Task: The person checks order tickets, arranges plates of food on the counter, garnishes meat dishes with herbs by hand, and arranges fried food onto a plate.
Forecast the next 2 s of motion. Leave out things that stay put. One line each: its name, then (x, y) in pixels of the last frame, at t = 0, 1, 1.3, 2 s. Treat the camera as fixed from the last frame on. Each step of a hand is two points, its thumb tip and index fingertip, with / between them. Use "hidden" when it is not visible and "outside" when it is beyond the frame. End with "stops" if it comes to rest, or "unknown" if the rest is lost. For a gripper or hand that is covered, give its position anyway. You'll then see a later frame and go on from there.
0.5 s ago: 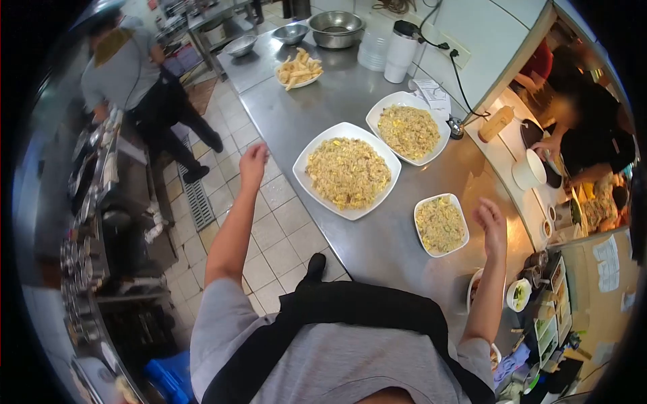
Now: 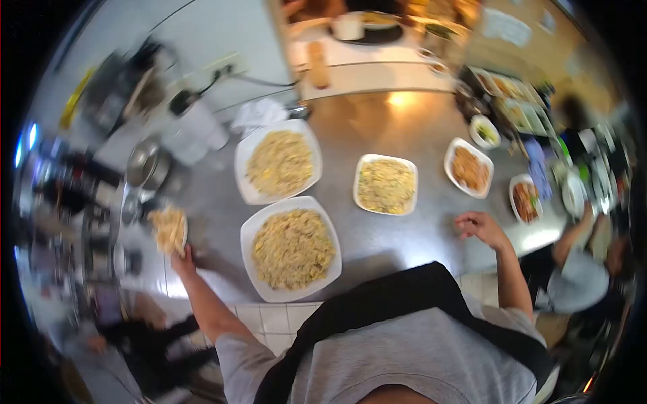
white plate of fried strips: (169, 230) (456, 182) (545, 188) (550, 196)
white plate of meat with herb garnish: (525, 199) (537, 198) stops
left hand: (173, 246)/(174, 242) (424, 216)/(414, 200) (536, 204)/(533, 194) (539, 217)/(537, 202)
right hand: (461, 225)/(459, 224) (525, 203)/(522, 197) (537, 200)/(536, 192) (552, 179)/(550, 178)

